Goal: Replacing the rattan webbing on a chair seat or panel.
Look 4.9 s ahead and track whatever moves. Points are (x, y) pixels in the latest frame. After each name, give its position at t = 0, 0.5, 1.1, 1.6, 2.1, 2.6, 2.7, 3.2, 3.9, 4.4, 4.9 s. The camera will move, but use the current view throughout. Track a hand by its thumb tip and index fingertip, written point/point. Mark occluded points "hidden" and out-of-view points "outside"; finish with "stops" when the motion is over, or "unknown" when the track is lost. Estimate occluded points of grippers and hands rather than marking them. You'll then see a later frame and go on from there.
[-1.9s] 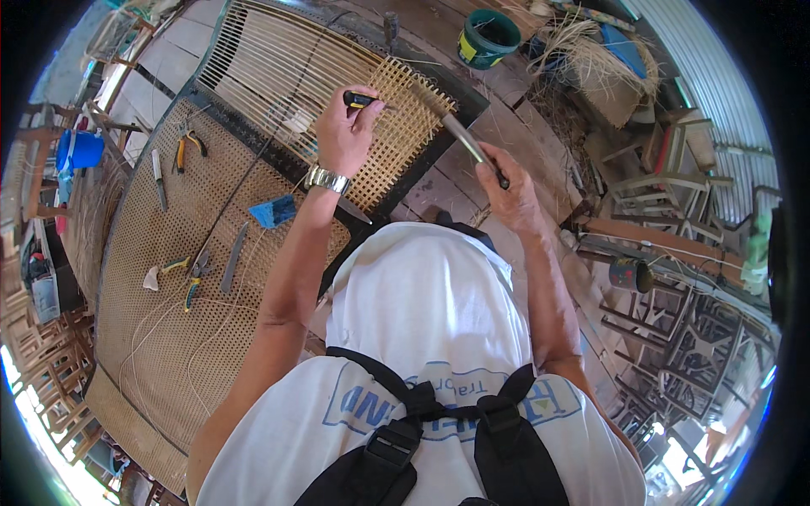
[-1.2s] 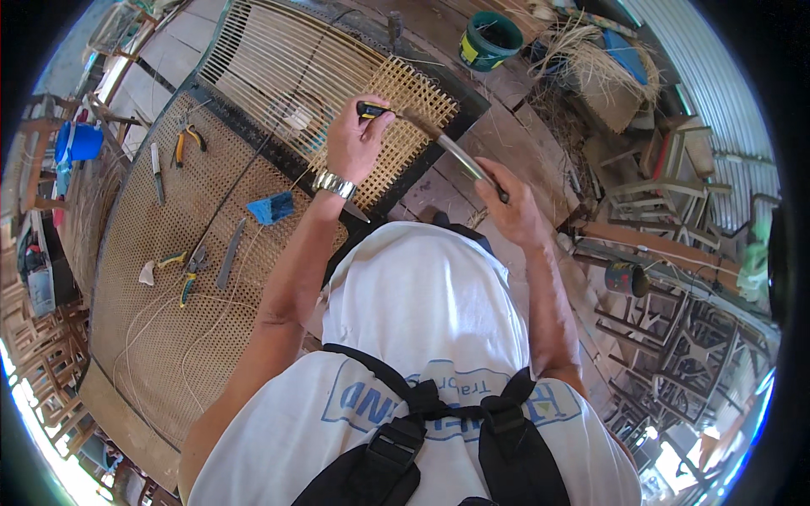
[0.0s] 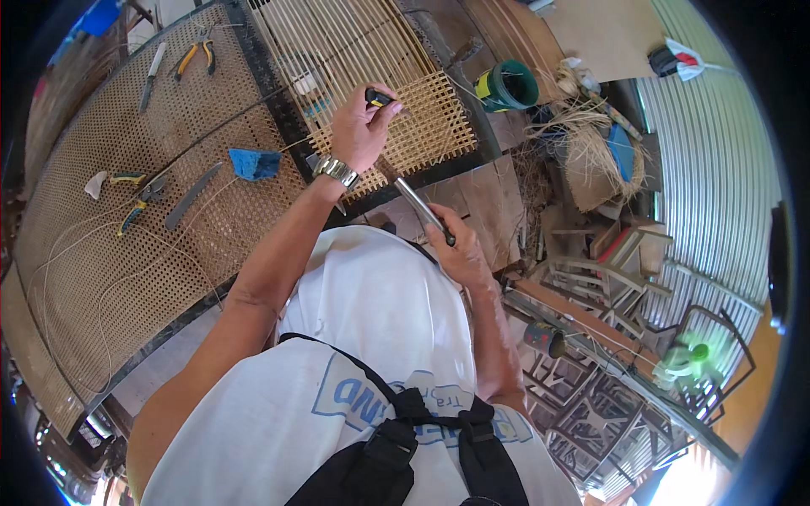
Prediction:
black and yellow handled awl: (383, 100) (379, 93) (383, 89) (372, 80) (382, 68) (384, 69) (378, 66) (369, 70) (393, 70) (394, 61) (402, 62)
long metal bar tool with black grip: (415, 200) (426, 165) (413, 173) (420, 154) (461, 125) (435, 123) (450, 122) (469, 134) (466, 123) (477, 123) (461, 124)
left hand: (397, 107)/(386, 97) (398, 100)/(386, 89) (395, 95)/(385, 85) (389, 84)/(377, 76) (397, 79)/(386, 67) (398, 79)/(387, 67) (395, 78)/(383, 65) (384, 76)/(372, 66) (404, 79)/(394, 67) (408, 68)/(397, 58) (413, 71)/(404, 60)
right hand: (430, 225)/(434, 204) (434, 204)/(438, 185) (426, 198)/(428, 178) (433, 188)/(439, 169) (461, 163)/(468, 145) (451, 152)/(460, 133) (456, 155)/(463, 137) (474, 166)/(480, 150) (466, 156)/(473, 142) (479, 154)/(486, 140) (471, 156)/(477, 138)

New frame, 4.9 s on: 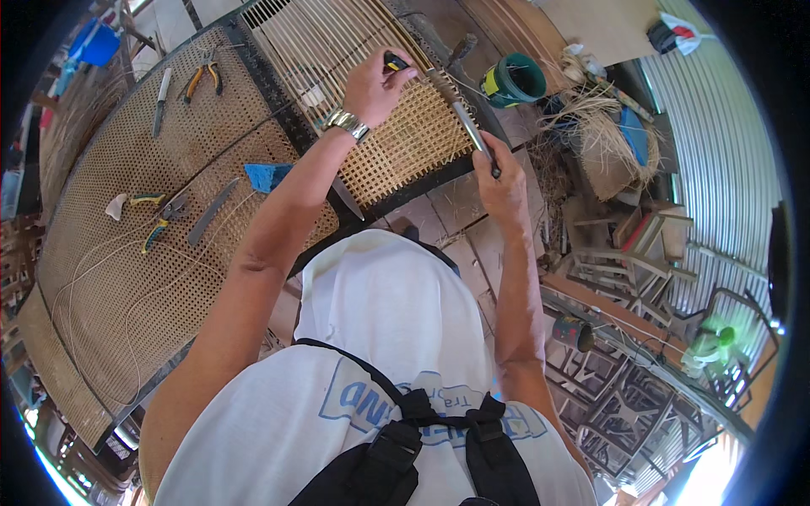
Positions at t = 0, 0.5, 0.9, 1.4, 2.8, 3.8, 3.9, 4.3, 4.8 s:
black and yellow handled awl: (401, 66) (362, 96) (370, 85) (377, 89) (375, 94) (380, 96) (373, 92) (350, 111) (382, 111)
long metal bar tool with black grip: (466, 121) (463, 184) (422, 170) (423, 147) (410, 172) (424, 180) (416, 183) (459, 196) (476, 184)
left hand: (413, 73)/(403, 64) (377, 96)/(365, 89) (383, 89)/(371, 82) (390, 94)/(378, 85) (391, 97)/(379, 89) (393, 100)/(382, 91) (386, 96)/(374, 88) (364, 109)/(353, 106) (395, 111)/(384, 103)
right hand: (479, 152)/(484, 134) (471, 219)/(474, 200) (439, 199)/(442, 180) (430, 183)/(433, 164) (425, 197)/(426, 177) (443, 208)/(446, 188) (439, 208)/(441, 187) (462, 236)/(464, 217) (476, 224)/(479, 208)

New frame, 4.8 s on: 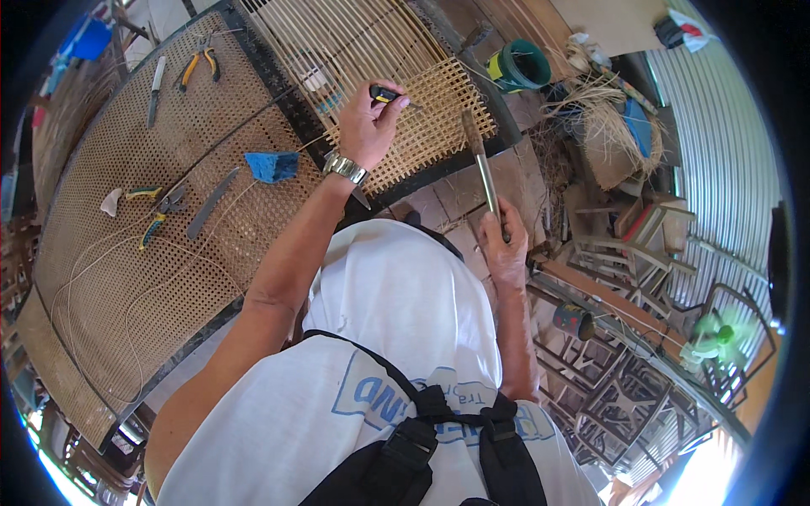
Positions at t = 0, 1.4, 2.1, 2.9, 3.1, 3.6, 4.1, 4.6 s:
black and yellow handled awl: (391, 97) (400, 106) (396, 117) (394, 120) (403, 124) (389, 123) (374, 107) (389, 96)
long metal bar tool with black grip: (486, 175) (485, 160) (483, 184) (498, 178) (501, 182) (507, 197) (492, 190) (436, 179)
left hand: (405, 98)/(393, 89) (417, 114)/(406, 100) (412, 122)/(402, 111) (409, 123)/(397, 111) (417, 130)/(405, 117) (406, 128)/(394, 116) (391, 106)/(379, 97) (404, 98)/(392, 89)
right hand: (486, 215)/(488, 198) (492, 195)/(496, 177) (493, 219)/(497, 202) (499, 219)/(503, 201) (502, 223)/(506, 206) (506, 236)/(509, 220) (494, 230)/(497, 214) (451, 207)/(453, 187)

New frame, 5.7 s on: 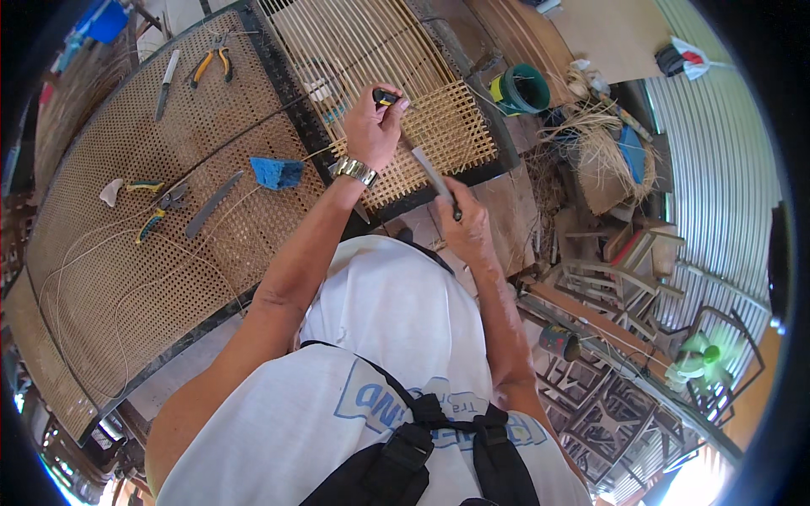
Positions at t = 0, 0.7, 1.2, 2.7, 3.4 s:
black and yellow handled awl: (391, 99) (389, 101) (385, 100) (407, 126) (403, 121)
long metal bar tool with black grip: (429, 170) (435, 163) (430, 176) (435, 210) (445, 188)
left hand: (405, 101)/(393, 92) (406, 102)/(393, 95) (402, 102)/(388, 94) (422, 129)/(413, 119) (418, 123)/(408, 113)
right hand: (440, 201)/(443, 181) (446, 202)/(450, 182) (449, 209)/(452, 188) (447, 239)/(449, 220) (449, 231)/(453, 213)

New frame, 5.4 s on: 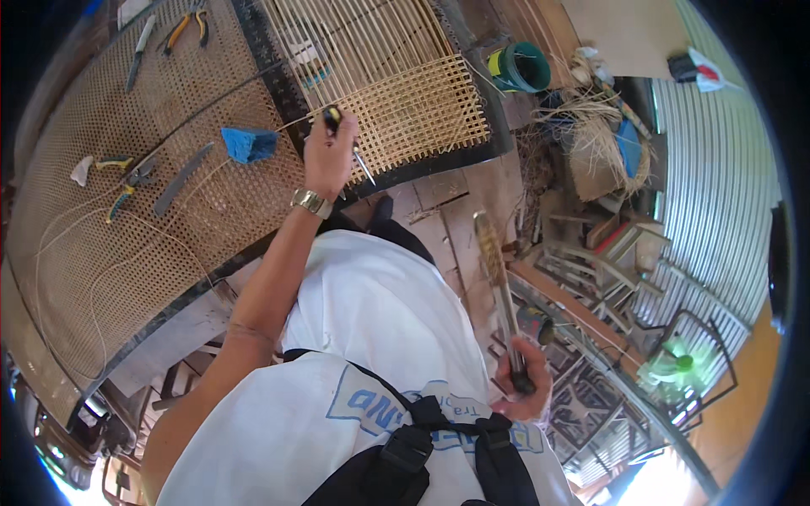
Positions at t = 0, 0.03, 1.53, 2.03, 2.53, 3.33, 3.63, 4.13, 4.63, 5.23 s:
black and yellow handled awl: (339, 126) (348, 128) (401, 112) (410, 131) (410, 130) (379, 143) (391, 147) (382, 142) (388, 144) (382, 133)
long metal bar tool with black grip: (502, 301) (505, 305) (489, 170) (492, 186) (484, 191) (466, 224) (457, 217) (449, 220) (455, 215) (459, 195)
left hand: (350, 113)/(348, 121) (359, 116)/(357, 123) (417, 119)/(405, 104) (425, 137)/(413, 121) (426, 138)/(413, 123) (399, 143)/(383, 133) (408, 146)/(392, 137) (403, 140)/(386, 131) (405, 142)/(389, 134) (401, 129)/(386, 122)
right hand: (496, 390)/(520, 327) (499, 392)/(520, 331) (490, 213)/(500, 188) (496, 229)/(503, 206) (489, 232)/(496, 208) (493, 242)/(482, 217) (483, 238)/(473, 211) (474, 245)/(469, 219) (480, 235)/(473, 212) (487, 220)/(478, 195)

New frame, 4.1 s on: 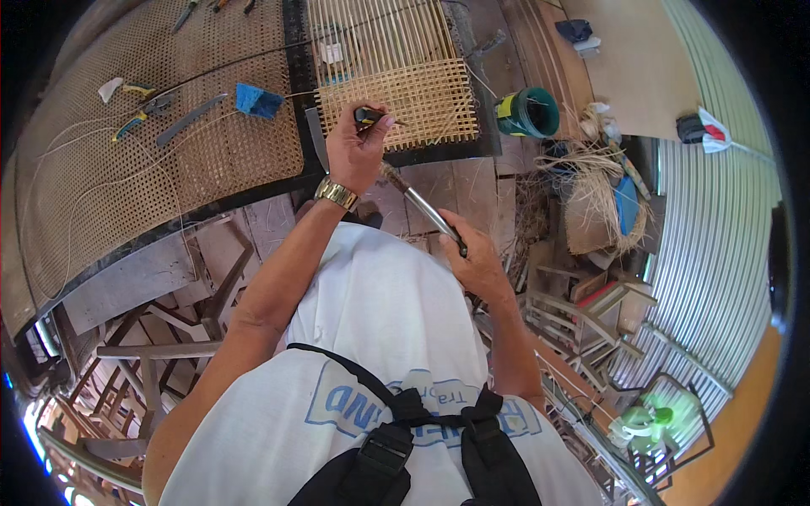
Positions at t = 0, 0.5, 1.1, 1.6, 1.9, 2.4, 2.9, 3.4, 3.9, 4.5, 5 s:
black and yellow handled awl: (373, 118) (379, 123) (376, 111) (386, 103) (379, 99) (377, 92) (377, 86) (382, 80) (344, 98) (371, 99) (361, 80)
long metal bar tool with black grip: (425, 209) (431, 204) (439, 184) (433, 168) (417, 190) (420, 170) (417, 172) (416, 156) (499, 196) (420, 165) (412, 164)
left hand: (393, 119)/(380, 109) (395, 124)/(382, 114) (394, 110)/(381, 102) (402, 108)/(391, 98) (396, 102)/(383, 93) (393, 96)/(378, 84) (396, 90)/(385, 80) (399, 83)/(386, 73) (357, 93)/(348, 90) (388, 101)/(376, 92) (378, 80)/(365, 74)
right hand: (446, 237)/(446, 213) (454, 228)/(451, 206) (464, 213)/(459, 188) (442, 209)/(444, 188) (432, 217)/(434, 193) (435, 203)/(438, 179) (433, 197)/(436, 174) (430, 181)/(434, 160) (485, 236)/(479, 219) (422, 204)/(428, 189) (422, 196)/(424, 181)

